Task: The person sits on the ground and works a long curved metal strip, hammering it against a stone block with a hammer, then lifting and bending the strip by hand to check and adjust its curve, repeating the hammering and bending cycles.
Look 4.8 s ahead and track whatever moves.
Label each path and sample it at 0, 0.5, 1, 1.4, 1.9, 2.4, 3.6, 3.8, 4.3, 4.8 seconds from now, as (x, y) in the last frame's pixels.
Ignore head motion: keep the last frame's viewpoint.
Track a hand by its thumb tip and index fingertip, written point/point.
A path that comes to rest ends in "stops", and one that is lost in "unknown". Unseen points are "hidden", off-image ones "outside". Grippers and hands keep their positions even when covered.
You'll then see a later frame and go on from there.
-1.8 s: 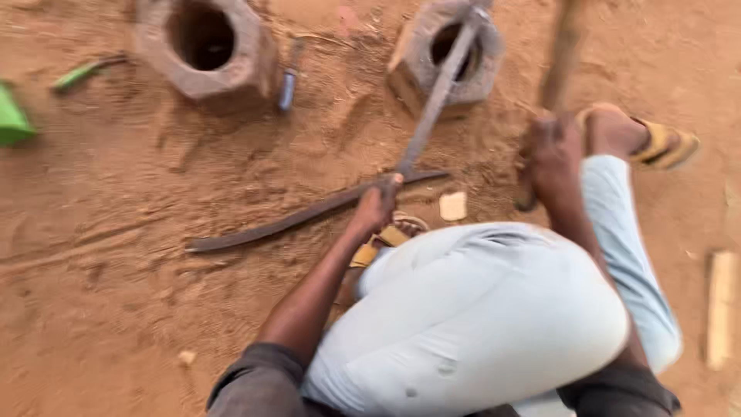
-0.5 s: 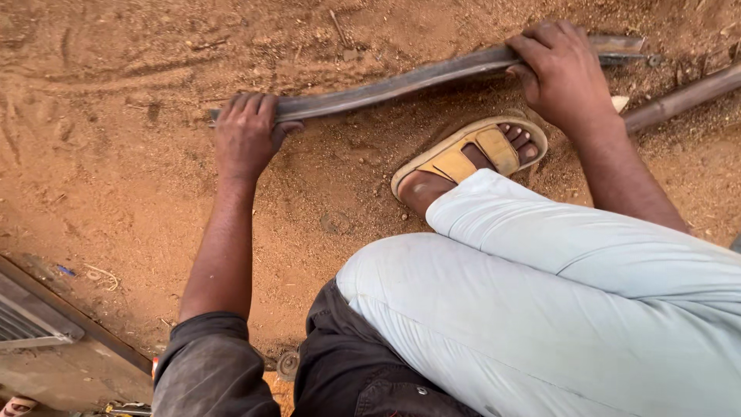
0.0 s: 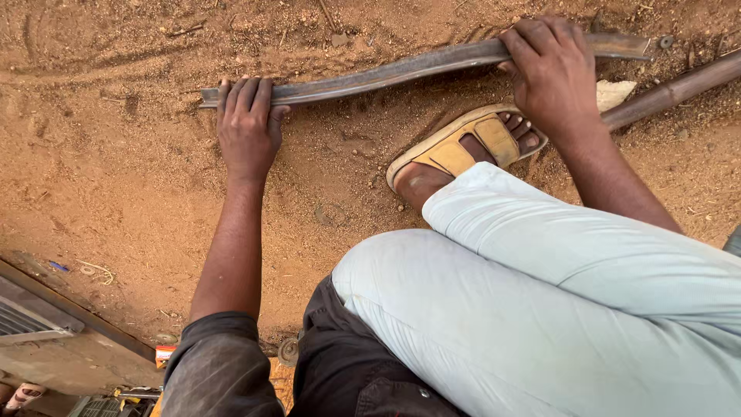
long curved grey metal strip with a bolt: (423, 65) (427, 71) (412, 78) (428, 73) (436, 69) (438, 70) outside outside outside outside
wooden-handled hammer: (677, 89) (677, 89) (677, 89) (677, 89) (677, 89) (677, 89) (677, 89) (677, 89) (677, 89) outside
left hand: (288, 102)/(266, 78) (307, 102)/(301, 80) (298, 104)/(293, 90) (297, 107)/(295, 89) (390, 98)/(386, 68) (400, 81)/(409, 58) outside (577, 22)/(571, 31) (482, 27)/(474, 59) (487, 25)/(479, 57)
right hand: (511, 60)/(510, 38) (519, 61)/(504, 44) (506, 68)/(489, 48) (511, 69)/(497, 46) (521, 71)/(510, 42) (521, 64)/(505, 48) outside outside outside (731, 43)/(724, 40)

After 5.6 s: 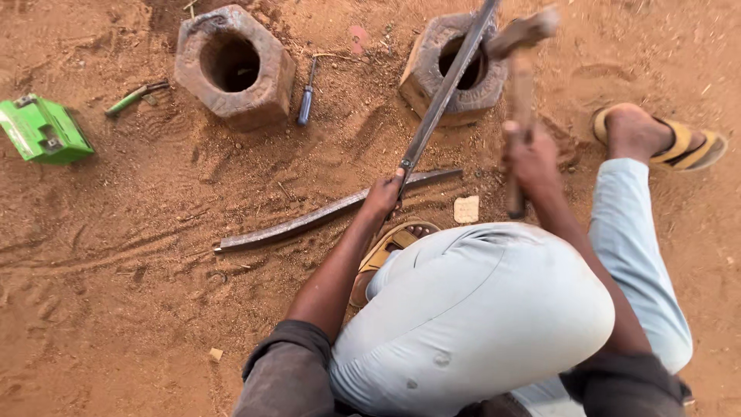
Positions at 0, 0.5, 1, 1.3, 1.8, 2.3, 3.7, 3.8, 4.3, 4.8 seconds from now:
long curved grey metal strip with a bolt: (442, 98) (441, 119) (443, 117) (431, 123) (450, 134) (419, 143) (431, 185) (433, 176) (485, 122) (427, 168)
wooden-handled hammer: (522, 98) (563, 105) (617, 113) (577, 111) (520, 106) hidden (578, 116) (601, 127) (536, 173) (465, 209)
left hand: (402, 167)/(402, 193) (413, 168)/(411, 195) (406, 178)/(403, 203) (387, 199)/(387, 226) (395, 204)/(390, 231) (362, 235)/(362, 263) (366, 246)/(350, 270) (361, 245)/(347, 267) (405, 198)/(395, 210) (414, 189)/(396, 157)
right hand: (513, 124)/(512, 134) (605, 87)/(615, 103) (593, 120)/(578, 132) (613, 92)/(617, 112) (523, 125)/(516, 137) (621, 94)/(625, 118) (569, 176)/(549, 178) (576, 185)/(555, 181) (509, 173)/(503, 172) (450, 139)/(457, 129)

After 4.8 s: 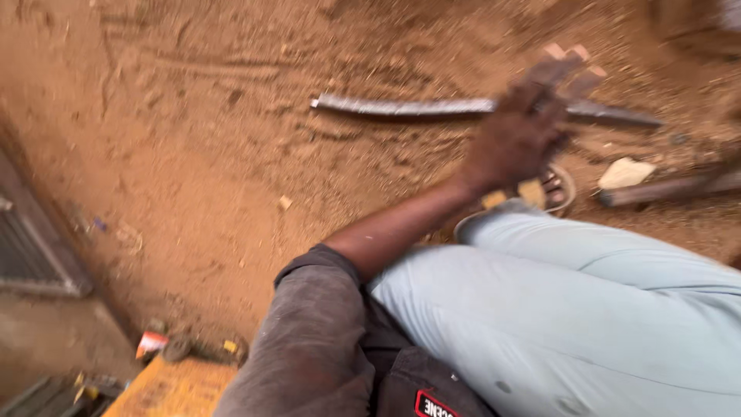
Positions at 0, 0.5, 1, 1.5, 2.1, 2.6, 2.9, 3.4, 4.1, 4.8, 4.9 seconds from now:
long curved grey metal strip with a bolt: (611, 100) (514, 121) (498, 111) (485, 128) (482, 124) stops
left hand: (581, 128)/(592, 73) (394, 124)/(389, 102) (372, 118)/(367, 99) (361, 130)/(372, 113) (361, 125)/(374, 113) (362, 124)/(374, 114) (363, 127)/(371, 115) (375, 131)/(378, 112) (447, 130)/(464, 112) (435, 131)/(448, 112) (436, 127)/(445, 112)
right hand: (679, 69)/(699, 56) (557, 146)/(568, 128) (528, 124)/(536, 109) (544, 145)/(536, 123) (552, 140)/(537, 121) (545, 138)/(528, 121) (536, 135)/(525, 119) (528, 138)/(519, 121) (540, 139)/(525, 122) (530, 140)/(535, 107) (560, 144)/(573, 114)

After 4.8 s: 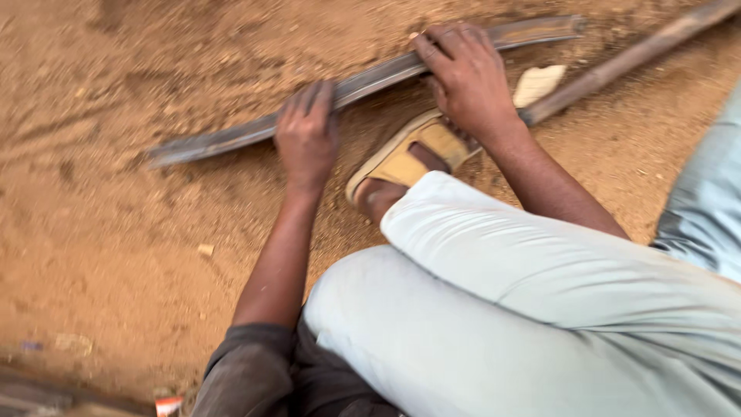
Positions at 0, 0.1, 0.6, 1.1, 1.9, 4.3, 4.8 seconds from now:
long curved grey metal strip with a bolt: (370, 81) (368, 82) (367, 77) (373, 73) (387, 72) hidden (368, 67)
right hand: (431, 75)/(420, 35) (463, 68)/(463, 30) (517, 54)/(519, 46) (523, 47)/(520, 33) (482, 51)/(461, 35) unknown

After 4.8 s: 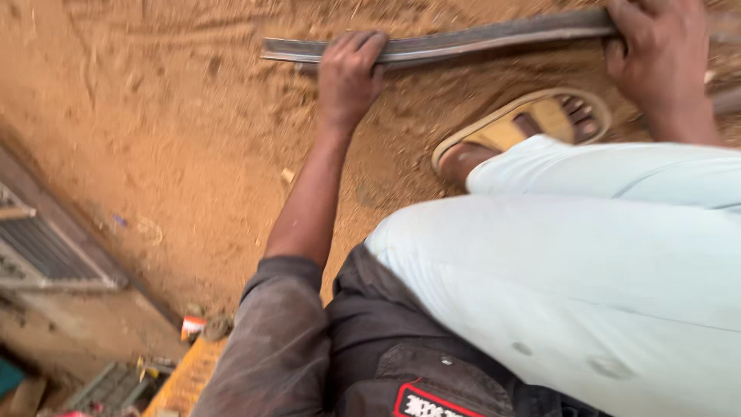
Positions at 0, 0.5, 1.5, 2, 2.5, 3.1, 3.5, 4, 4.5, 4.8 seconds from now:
long curved grey metal strip with a bolt: (498, 37) outside outside outside outside outside outside outside outside outside
wooden-handled hammer: (727, 102) (727, 102) outside outside outside outside outside outside outside outside
left hand: (384, 48)/(389, 25) outside (532, 33)/(515, 72) (540, 31)/(521, 75) (557, 19)/(533, 67) outside/(550, 37) (518, 28)/(506, 71) (558, 18)/(531, 60) (565, 17)/(548, 54) outside/(543, 40)
right hand: (625, 41)/(627, 26) outside outside outside outside outside outside outside outside outside

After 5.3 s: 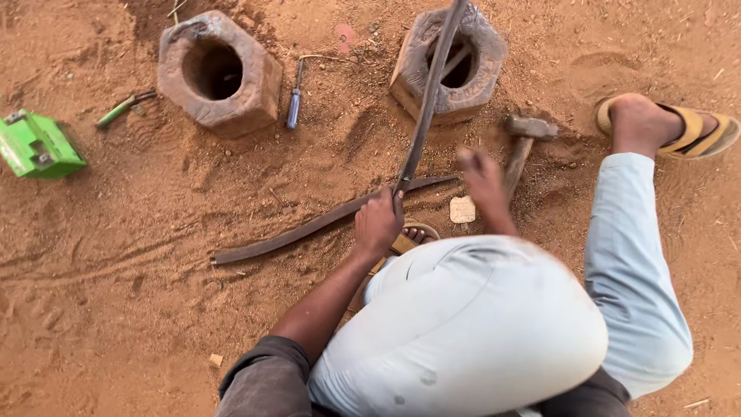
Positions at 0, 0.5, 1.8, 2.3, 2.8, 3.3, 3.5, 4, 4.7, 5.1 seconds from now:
long curved grey metal strip with a bolt: (428, 104) (469, 98) (359, 215) (360, 219) (353, 220) (354, 218) (355, 218) (361, 215) stops
left hand: (399, 194)/(392, 200) (372, 187)/(344, 159) (249, 262)/(251, 251) (270, 262)/(278, 244) (266, 256)/(269, 247) (267, 257)/(269, 245) (266, 258)/(269, 247) (298, 250)/(296, 236) (302, 250)/(303, 236) (336, 231)/(341, 214)
right hand: (648, 80)/(642, 92) (464, 109)/(461, 103) (388, 210)/(377, 200) (387, 216)/(374, 202) (390, 215)/(379, 192) (433, 196)/(427, 188) (434, 196)/(427, 189) (430, 201)/(421, 187) (418, 204)/(404, 195) (423, 202)/(411, 195)

